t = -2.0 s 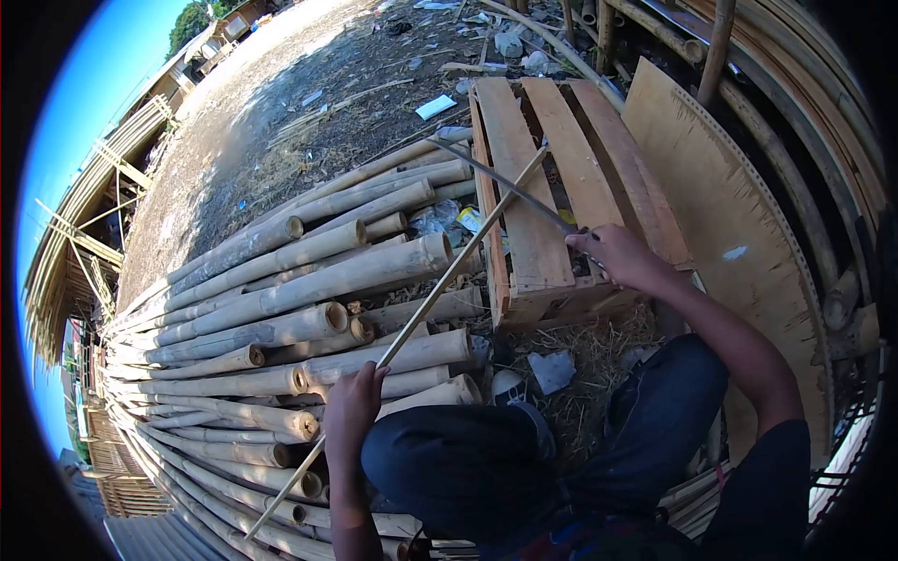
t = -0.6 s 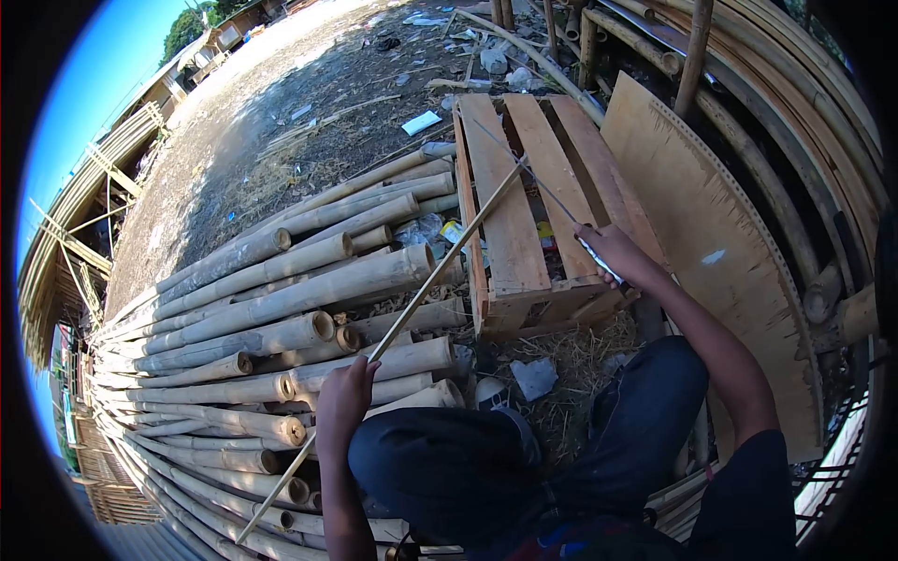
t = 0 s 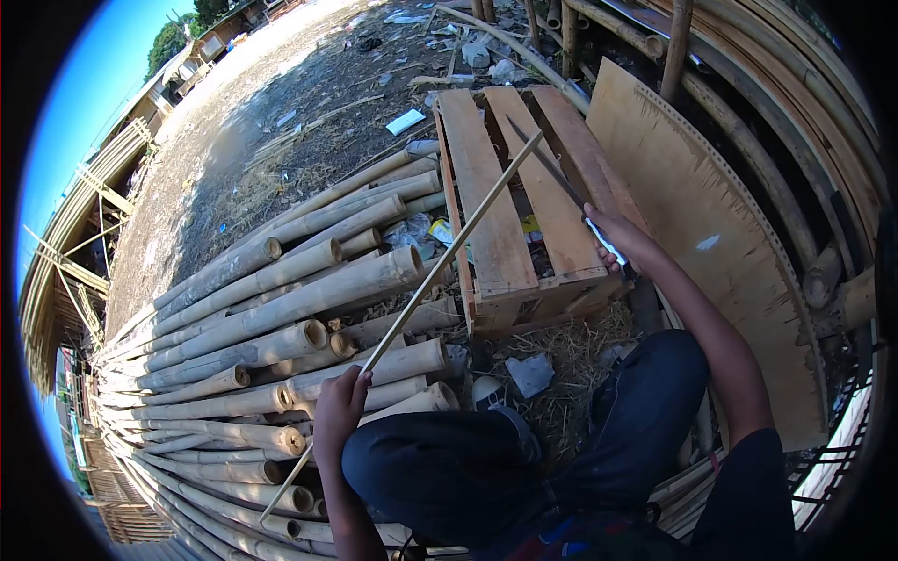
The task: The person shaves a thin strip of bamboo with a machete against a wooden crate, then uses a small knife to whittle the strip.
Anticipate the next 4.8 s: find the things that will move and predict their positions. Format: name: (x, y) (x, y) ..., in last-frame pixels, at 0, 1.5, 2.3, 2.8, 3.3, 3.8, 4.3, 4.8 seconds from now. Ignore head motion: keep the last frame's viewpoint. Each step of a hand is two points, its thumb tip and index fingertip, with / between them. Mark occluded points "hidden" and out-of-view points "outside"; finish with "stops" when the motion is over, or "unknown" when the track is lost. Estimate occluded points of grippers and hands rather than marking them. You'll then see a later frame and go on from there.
thin bamboo strip: (400, 323) (385, 338) (378, 356) (373, 358) (374, 357) (373, 355) (367, 357) (360, 349)
machete: (564, 184) (491, 244) (490, 233) (477, 249) (477, 247) (486, 237) (541, 199) (521, 185)
left hand: (369, 375)/(362, 387) (364, 382)/(344, 368) (361, 402)/(341, 388) (360, 397)/(344, 385) (359, 399)/(344, 388) (356, 395)/(344, 384) (345, 407)/(335, 396) (338, 407)/(329, 398)
right hand: (586, 206)/(597, 242) (535, 280)/(563, 274) (541, 273)/(570, 272) (536, 281)/(566, 275) (537, 273)/(567, 283) (538, 273)/(567, 285) (569, 234)/(594, 260) (559, 230)/(578, 255)

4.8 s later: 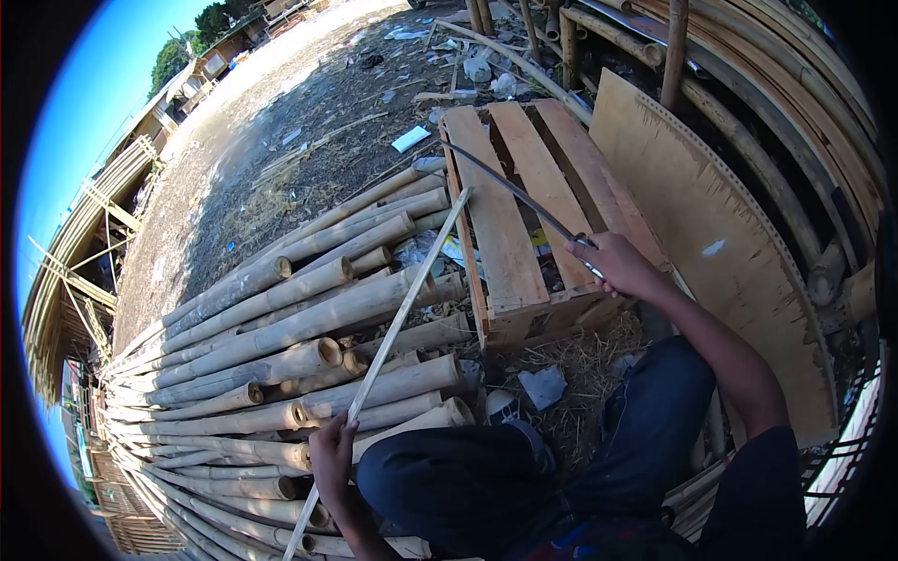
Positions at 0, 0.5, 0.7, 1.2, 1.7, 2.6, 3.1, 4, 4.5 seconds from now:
thin bamboo strip: (375, 366) (385, 371) (387, 373) (387, 380) (387, 383) (383, 389) (394, 377) (386, 384) (387, 389)
machete: (530, 202) (497, 237) (493, 244) (517, 209) (512, 230) (533, 208) (498, 244) (503, 242) (530, 222)
left hand: (355, 423)/(345, 415) (361, 429)/(351, 416) (363, 432)/(352, 422) (366, 428)/(355, 418) (367, 424)/(356, 412) (367, 429)/(356, 417) (369, 427)/(358, 416) (362, 429)/(352, 417) (358, 444)/(347, 432)
right hand: (568, 244)/(587, 269) (539, 273)/(575, 291) (546, 278)/(581, 285) (561, 250)/(591, 273) (558, 262)/(587, 285) (567, 240)/(595, 265) (549, 275)/(581, 293) (554, 278)/(584, 283) (567, 258)/(597, 277)

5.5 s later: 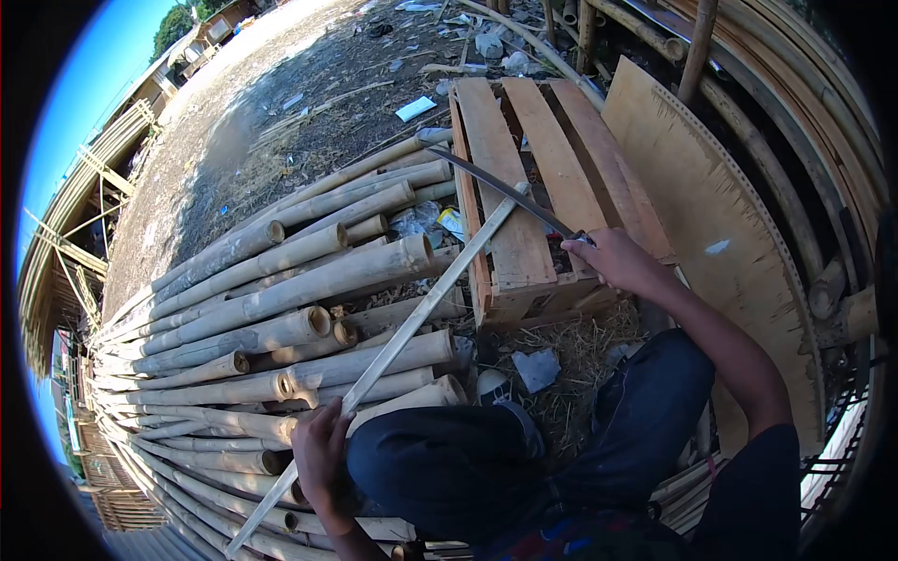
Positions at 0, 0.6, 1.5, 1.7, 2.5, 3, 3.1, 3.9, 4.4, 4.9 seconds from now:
machete: (525, 202) (523, 212) (583, 169) (558, 161) (519, 200) (499, 221) (496, 236) (555, 186) (497, 236) (497, 230)
left hand: (350, 418)/(337, 402) (343, 413)/(331, 397) (331, 430)/(321, 413) (332, 421)/(320, 403) (350, 408)/(336, 391) (351, 413)/(335, 392) (346, 414)/(330, 393) (336, 431)/(320, 411) (349, 414)/(331, 397) (345, 417)/(329, 401)
right hand: (564, 243)/(594, 269) (570, 251)/(604, 266) (606, 205)/(616, 239) (594, 216)/(608, 238) (557, 245)/(588, 271) (551, 265)/(584, 276) (554, 275)/(582, 274) (578, 234)/(610, 253) (553, 267)/(583, 267) (554, 264)/(585, 278)

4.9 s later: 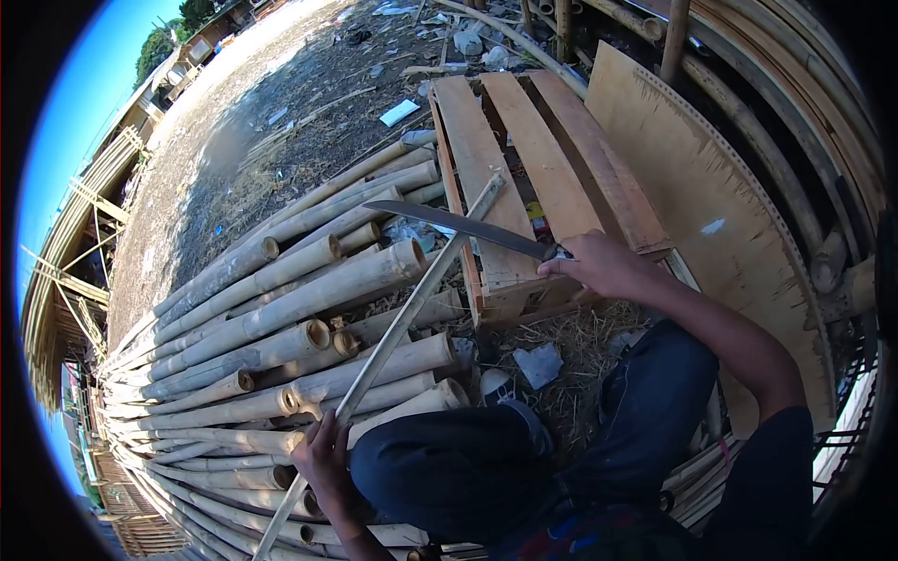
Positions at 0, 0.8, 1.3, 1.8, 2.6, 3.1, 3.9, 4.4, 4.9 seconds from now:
thin bamboo strip: (377, 360) (385, 360) (388, 358) (378, 366) (380, 361) (380, 365) (381, 368) (372, 372) (355, 365)
machete: (481, 230) (550, 170) (481, 246) (523, 188) (479, 243) (480, 243) (480, 240) (519, 194) (499, 191)
left hand: (347, 428)/(330, 414) (354, 430)/(346, 416) (356, 426)/(341, 414) (348, 436)/(332, 421) (349, 427)/(331, 409) (353, 431)/(336, 415) (354, 433)/(337, 414) (332, 447)/(316, 428) (330, 439)/(314, 421)
right hand: (542, 261)/(576, 271) (578, 203)/(593, 236) (551, 272)/(577, 272) (560, 241)/(592, 248) (536, 277)/(576, 275) (540, 281)/(578, 278) (540, 268)/(580, 278) (559, 247)/(588, 253) (549, 239)/(579, 256)

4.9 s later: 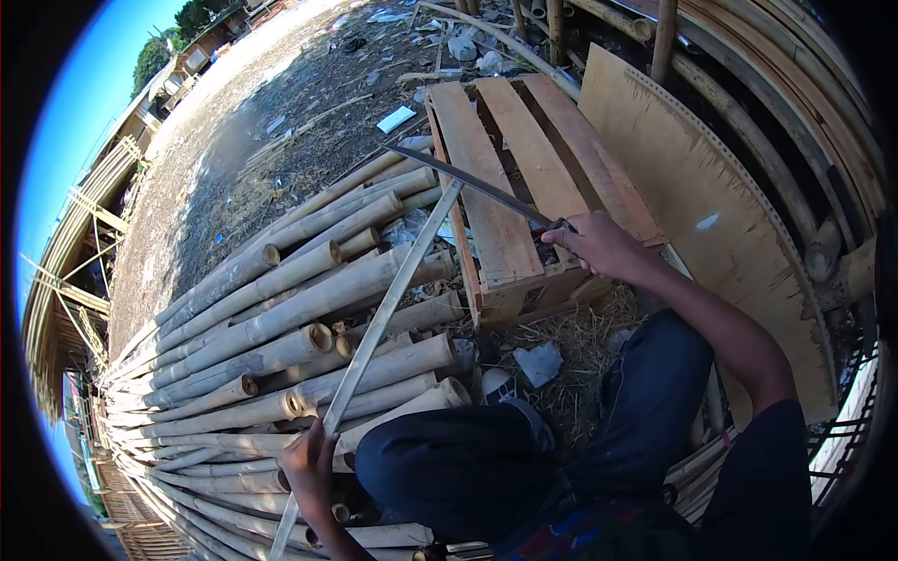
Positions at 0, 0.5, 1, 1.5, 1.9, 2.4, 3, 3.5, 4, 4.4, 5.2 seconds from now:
thin bamboo strip: (358, 365) (388, 365) (390, 361) (387, 362) (376, 361) (390, 347) (404, 330) (409, 325) (409, 326) (409, 328) (390, 347)
machete: (494, 192) (504, 209) (475, 245) (469, 254) (509, 195) (507, 201) (497, 205) (493, 228) (492, 225) (493, 226) (521, 186)
left hand: (335, 438)/(319, 420) (355, 430)/(343, 412) (358, 431)/(345, 413) (361, 427)/(349, 412) (349, 427)/(333, 408) (355, 431)/(341, 413) (360, 419)/(345, 404) (367, 418)/(352, 402) (366, 419)/(353, 404) (366, 419)/(351, 403) (366, 408)/(347, 391)
right hand: (543, 237)/(574, 252) (544, 247)/(582, 260) (535, 277)/(566, 271) (529, 278)/(569, 273) (554, 235)/(591, 256) (547, 240)/(578, 251) (542, 242)/(578, 261) (546, 271)/(570, 262) (554, 262)/(575, 251) (554, 263)/(574, 250) (559, 229)/(592, 250)

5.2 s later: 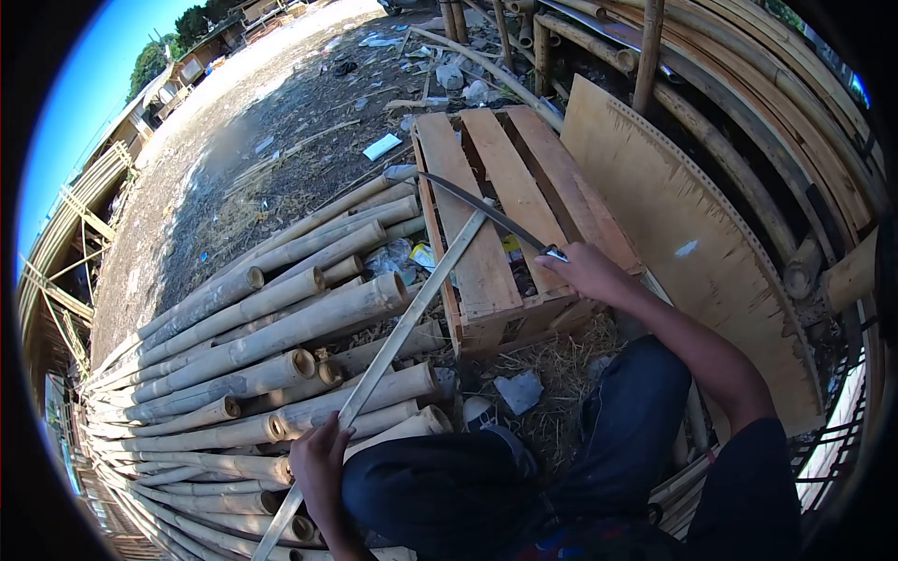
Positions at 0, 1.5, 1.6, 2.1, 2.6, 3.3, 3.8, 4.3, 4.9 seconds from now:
machete: (502, 220) (463, 252) (485, 226) (476, 232) (489, 232) (478, 240) (452, 271) (467, 255) (459, 259)
left hand: (349, 434)/(331, 416) (337, 445)/(321, 430) (336, 447)/(320, 431) (339, 453)/(324, 437) (335, 462)/(320, 445) (328, 460)/(318, 448) (340, 458)/(335, 445) (341, 445)/(332, 431) (345, 450)/(336, 437)
right hand: (538, 261)/(570, 282) (514, 285)/(553, 296) (525, 265)/(553, 287) (520, 273)/(554, 286) (530, 271)/(561, 293) (514, 286)/(553, 290) (509, 303)/(547, 302) (517, 290)/(554, 303) (517, 290)/(555, 303)

